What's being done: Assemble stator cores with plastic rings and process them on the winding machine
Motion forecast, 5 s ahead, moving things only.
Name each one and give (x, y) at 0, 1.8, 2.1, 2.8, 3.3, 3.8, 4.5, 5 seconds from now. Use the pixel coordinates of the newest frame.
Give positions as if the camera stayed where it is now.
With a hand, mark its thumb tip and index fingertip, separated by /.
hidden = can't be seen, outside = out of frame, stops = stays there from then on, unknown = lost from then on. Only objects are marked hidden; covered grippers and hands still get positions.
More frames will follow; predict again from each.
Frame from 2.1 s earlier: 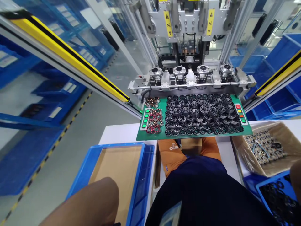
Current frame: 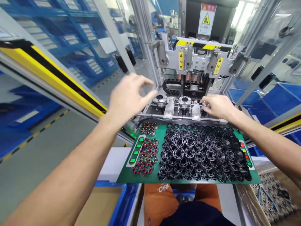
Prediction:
stator with red windings: hidden hidden hidden (143, 164) (125, 167) outside outside (217, 222)
left hand: (157, 97)/(153, 91) (189, 109)/(181, 95) (166, 150)/(159, 122) (144, 173)/(135, 162) (133, 168)/(116, 157) outside unknown

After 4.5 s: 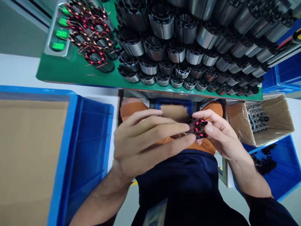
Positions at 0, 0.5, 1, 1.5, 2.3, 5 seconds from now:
stator with red windings: (199, 128) (211, 119) (200, 123) (194, 125) (184, 125) (201, 140)
right hand: (201, 129)/(193, 118) (208, 123)/(211, 107) (197, 128)/(200, 106) (190, 130)/(191, 110) (204, 123)/(207, 116) (201, 148)/(207, 152)

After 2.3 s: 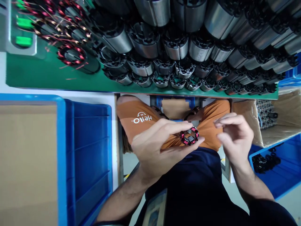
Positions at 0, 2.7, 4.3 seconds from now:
stator with red windings: (189, 136) (208, 149) (208, 150)
left hand: (203, 137)/(195, 128) (201, 151)/(211, 149) unknown
right hand: (212, 131)/(215, 124) (209, 162)/(214, 160) (217, 162)/(224, 160)

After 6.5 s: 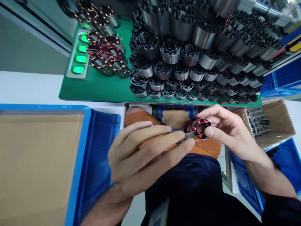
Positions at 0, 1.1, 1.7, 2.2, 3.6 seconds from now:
stator with red windings: (199, 128) (201, 138) (203, 139) (197, 144) (192, 141)
left hand: (179, 139)/(191, 143) (197, 136)/(196, 135) (190, 132)/(187, 138) unknown
right hand: (199, 134)/(197, 122) (200, 144)/(196, 123) (203, 144)/(197, 123) (197, 146)/(197, 135) (196, 139)/(197, 138)

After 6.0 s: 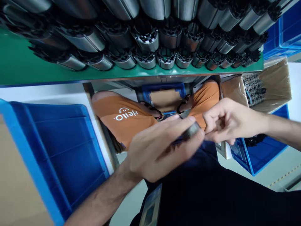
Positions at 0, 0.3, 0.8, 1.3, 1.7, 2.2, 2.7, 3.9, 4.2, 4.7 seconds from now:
stator with red windings: (192, 131) (187, 126) (164, 125) hidden hidden hidden hidden hidden hidden hidden
stator with copper windings: outside outside outside outside outside hidden (180, 108) (177, 121) (178, 122) (169, 124)
right hand: (198, 143)/(212, 142) (208, 138)/(213, 128) (176, 146)/(178, 125) unknown

